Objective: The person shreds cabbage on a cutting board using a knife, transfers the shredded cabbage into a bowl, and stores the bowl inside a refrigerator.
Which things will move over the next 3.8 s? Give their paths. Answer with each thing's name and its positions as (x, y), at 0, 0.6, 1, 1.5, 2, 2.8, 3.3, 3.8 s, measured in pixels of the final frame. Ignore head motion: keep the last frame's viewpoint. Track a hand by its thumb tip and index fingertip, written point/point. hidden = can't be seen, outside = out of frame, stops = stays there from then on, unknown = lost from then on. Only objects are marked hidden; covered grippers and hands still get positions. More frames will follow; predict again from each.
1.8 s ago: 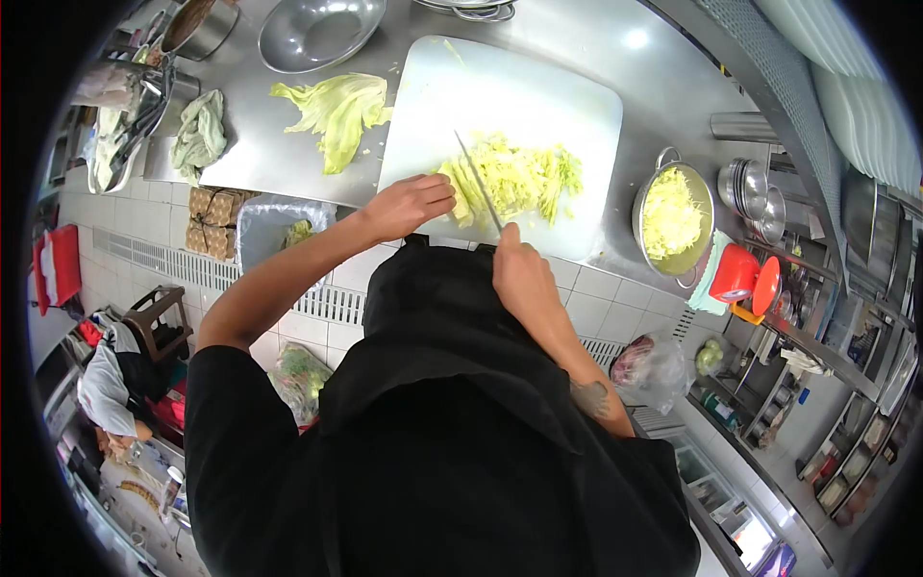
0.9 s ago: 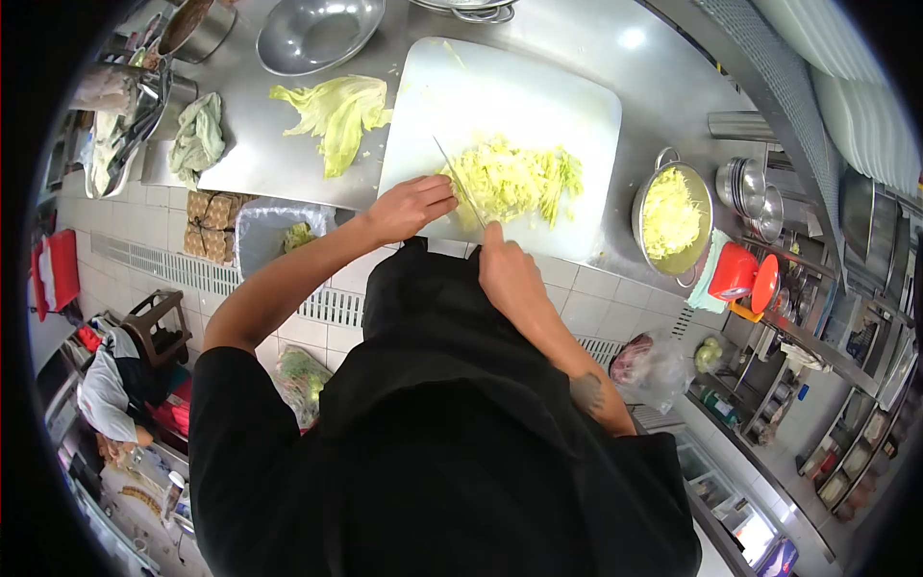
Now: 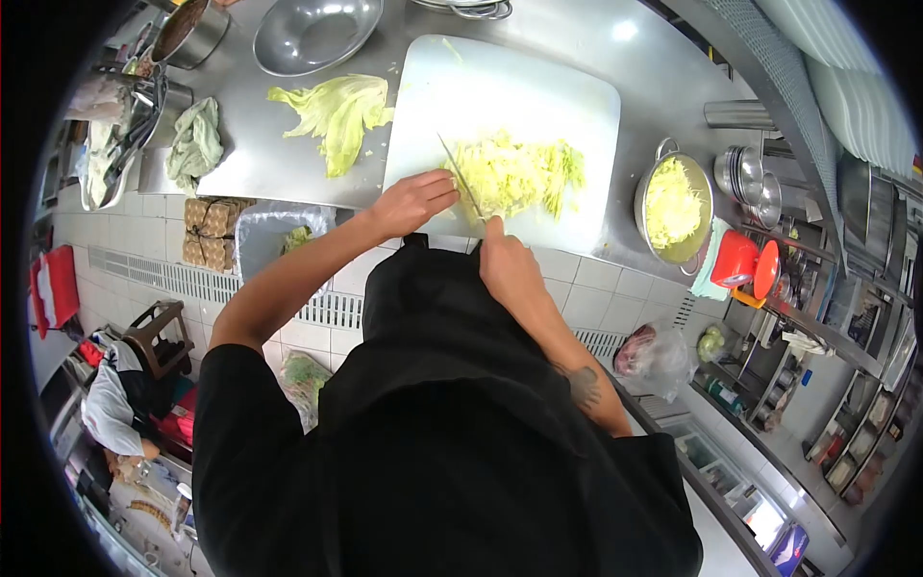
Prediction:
orange-handled kitchen knife: (470, 193) (471, 194) (458, 193) (502, 195) (563, 224) (538, 188) (513, 215) (662, 231)
pile of shredded cabbage: (516, 176) (516, 176) (516, 176) (516, 176) (531, 173) (495, 144) (490, 139) (663, 157)
left hand: (436, 200)/(455, 189) (428, 197)/(449, 186) (422, 196)/(442, 185) (440, 184)/(446, 176) (538, 196)/(551, 167) (538, 163)/(504, 128) (529, 167)/(518, 137) (695, 203)/(706, 180)
right hand: (491, 240)/(497, 233) (488, 243)/(496, 237) (473, 236)/(481, 228) (522, 235)/(541, 217) (569, 249)/(591, 235) (521, 232)/(535, 207) (503, 226)/(511, 205) (647, 243)/(659, 228)

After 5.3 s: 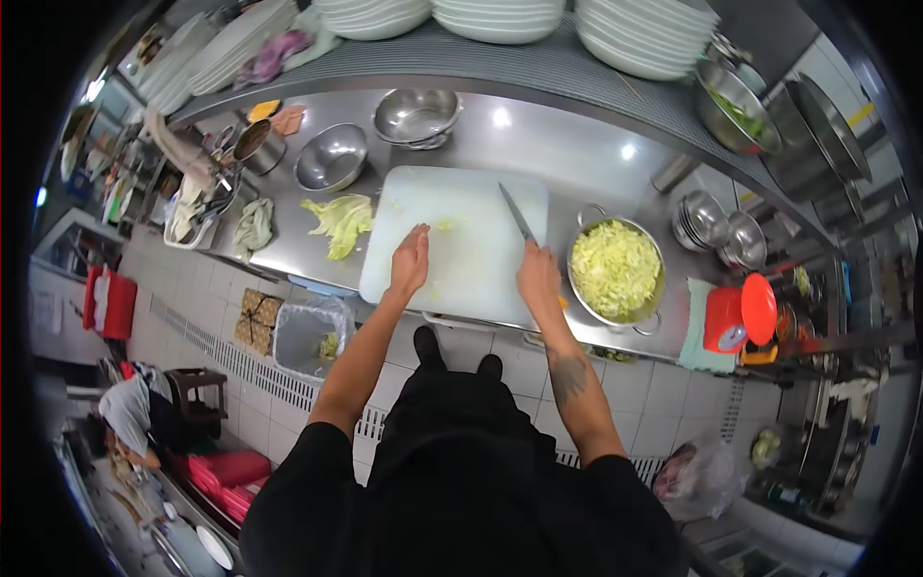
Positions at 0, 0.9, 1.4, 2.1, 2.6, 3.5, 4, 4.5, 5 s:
orange-handled kitchen knife: (524, 228) (499, 231) (536, 320) (469, 265) (603, 408) (625, 358) (553, 330) (472, 283) (432, 234)
large cabbage leaf: (342, 221) (342, 221) (342, 221) (342, 221) (342, 221) (342, 221) (339, 222) (366, 192) (432, 250)
left hand: (421, 231)/(426, 224) (442, 264)/(441, 242) (431, 246)/(427, 226) (476, 245)/(488, 230) (664, 266)/(673, 255) (618, 280)/(632, 277) (342, 201)/(350, 181) (342, 173)/(343, 160) (411, 235)/(408, 236)
right hand: (530, 256)/(531, 237) (517, 263)/(513, 239) (530, 338)/(542, 323) (468, 300)/(476, 279) (594, 429)/(604, 410) (614, 383)/(624, 369) (549, 353)/(564, 340) (465, 307)/(482, 293) (437, 275)/(444, 244)

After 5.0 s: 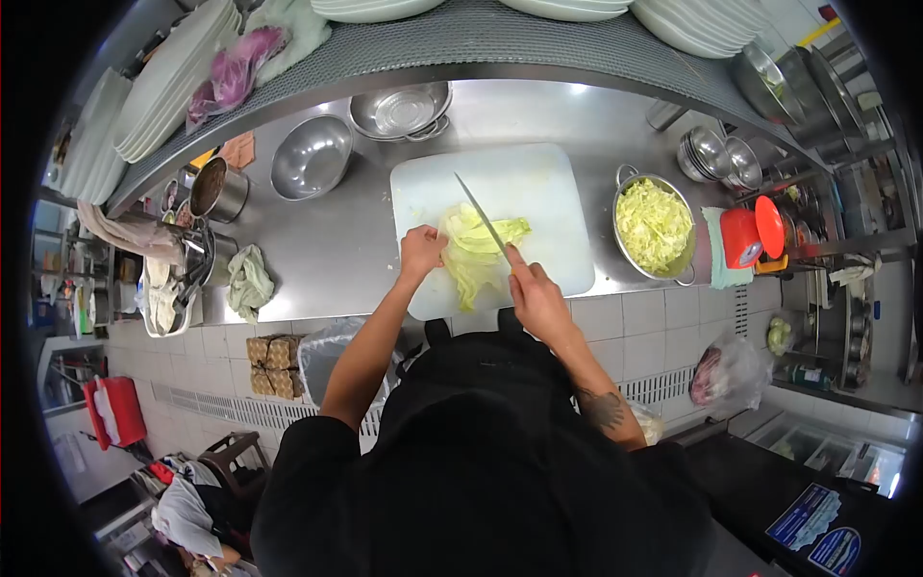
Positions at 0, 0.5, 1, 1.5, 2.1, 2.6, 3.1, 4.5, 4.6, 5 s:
orange-handled kitchen knife: (495, 235) (514, 242) (501, 257) (502, 251) (482, 254) (478, 251) (478, 268) (459, 242) (456, 233) (447, 245)
large cabbage leaf: (475, 245) (442, 241) (443, 244) (435, 250) (428, 249) (417, 244) (424, 247) stops
left hand: (445, 236)/(440, 237) (409, 252)/(401, 250) (467, 264)/(473, 253) (433, 267)/(433, 240) (384, 248)/(383, 250) (386, 249)/(379, 254) (390, 251)/(383, 255) (387, 260)/(379, 265) stops
right hand: (514, 277)/(512, 242) (523, 268)/(528, 251) (517, 286)/(525, 279) (514, 287)/(521, 276) (507, 291)/(498, 258) (500, 294)/(494, 256) (505, 307)/(494, 274) (479, 272)/(465, 237) (476, 266)/(463, 229) (473, 287)/(460, 252)

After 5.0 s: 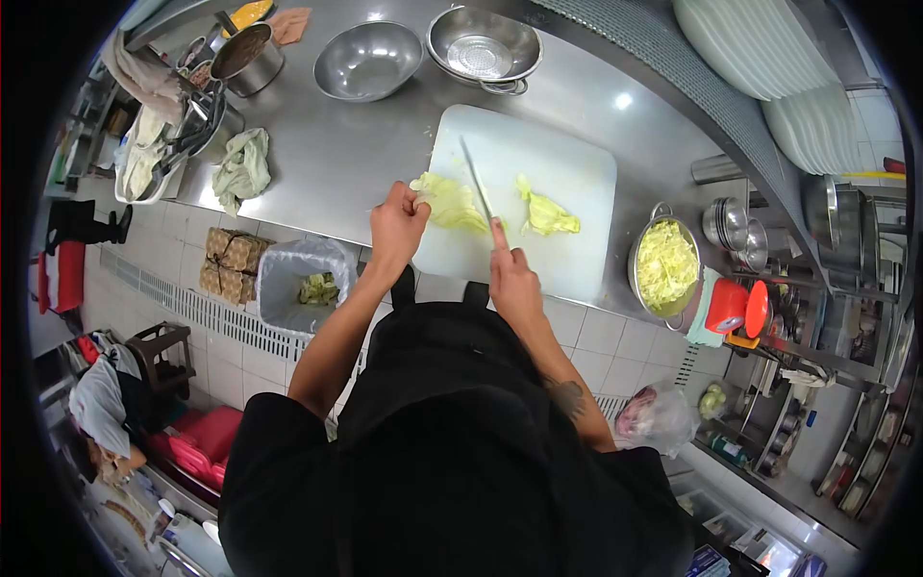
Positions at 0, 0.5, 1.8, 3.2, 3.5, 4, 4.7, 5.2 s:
orange-handled kitchen knife: (486, 208) (477, 219) (506, 249) (481, 234) (476, 234) (469, 235) (464, 237) (473, 227)
left hand: (421, 200)/(411, 200) (420, 202)/(411, 203) (460, 234)/(470, 225) (456, 231)/(464, 219) (455, 232)/(463, 220) (448, 240)/(459, 221) (438, 240)/(451, 224) (443, 233)/(453, 223)
right hand: (495, 259)/(498, 220) (489, 265)/(490, 227) (510, 282)/(521, 280) (492, 272)/(499, 265) (488, 267)/(491, 262) (480, 268)/(488, 259) (472, 273)/(480, 265) (483, 262)/(489, 255)

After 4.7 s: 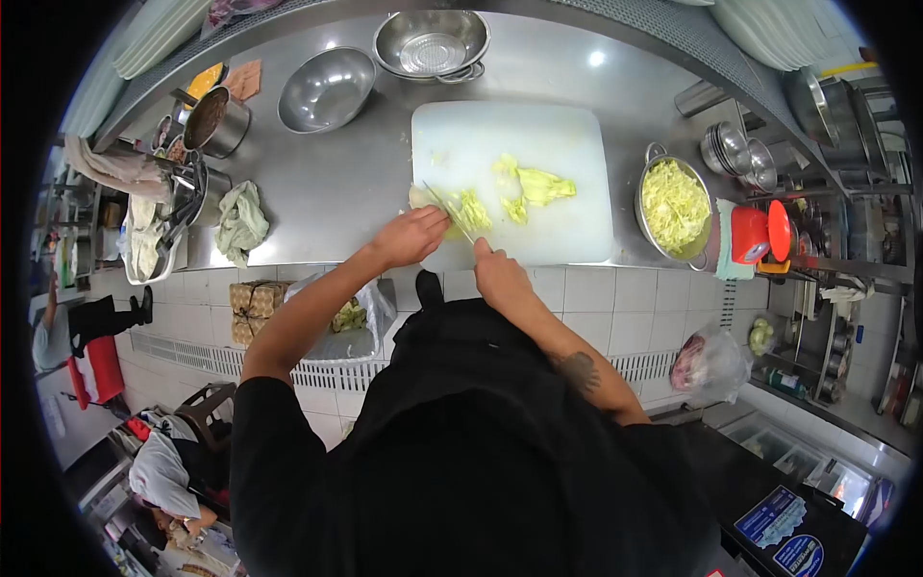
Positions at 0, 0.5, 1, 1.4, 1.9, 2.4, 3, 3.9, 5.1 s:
large cabbage leaf: (444, 211) (447, 207) (448, 201) (443, 201) (437, 201) (433, 200) (427, 202) (424, 207) (433, 217)
right hand: (479, 261)/(485, 251) (488, 248)/(492, 239) (493, 247)/(495, 241) (488, 253)/(489, 248) (484, 247)/(486, 239) (474, 252)/(477, 245) (471, 252)/(476, 248) (467, 262)/(471, 251) (466, 262)/(471, 252)

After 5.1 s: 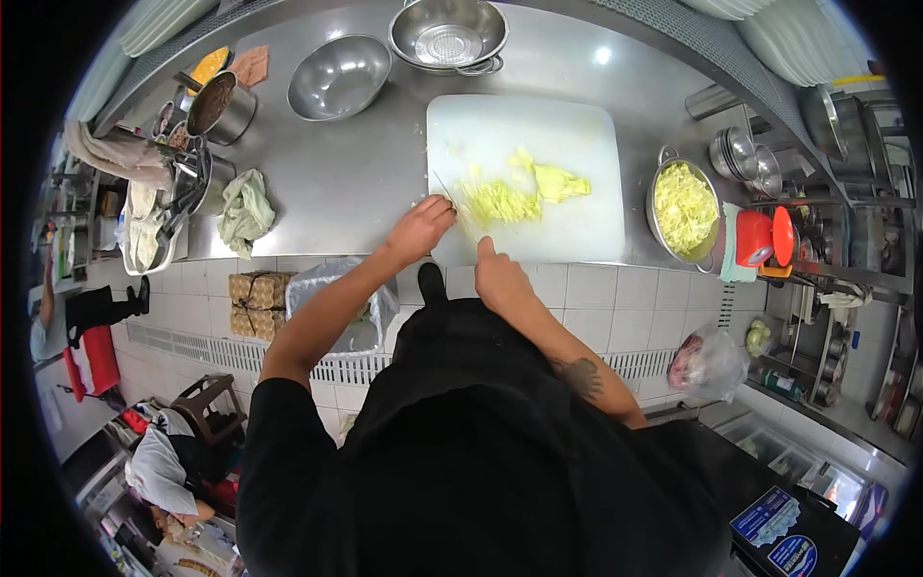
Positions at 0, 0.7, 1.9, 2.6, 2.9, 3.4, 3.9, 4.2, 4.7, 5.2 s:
orange-handled kitchen knife: (467, 224) (482, 213) (466, 223) (540, 220) (486, 241) (578, 234) (557, 203) (549, 195) (546, 184) (544, 221)
left hand: (445, 219)/(453, 210) (455, 226)/(460, 218) (445, 217)/(451, 208) (452, 206)/(454, 199) (454, 211)/(456, 207) (517, 158)/(518, 153) (521, 170)/(525, 167) (518, 172)/(524, 168) (518, 165)/(520, 160) (454, 187)/(442, 163)
right hand: (481, 258)/(487, 247) (492, 250)/(501, 239) (479, 259)/(484, 250) (556, 254)/(561, 246) (505, 274)/(509, 265) (583, 262)/(590, 261) (570, 239)/(574, 233) (564, 223)/(566, 218) (566, 215)/(566, 206) (563, 252)/(566, 248)

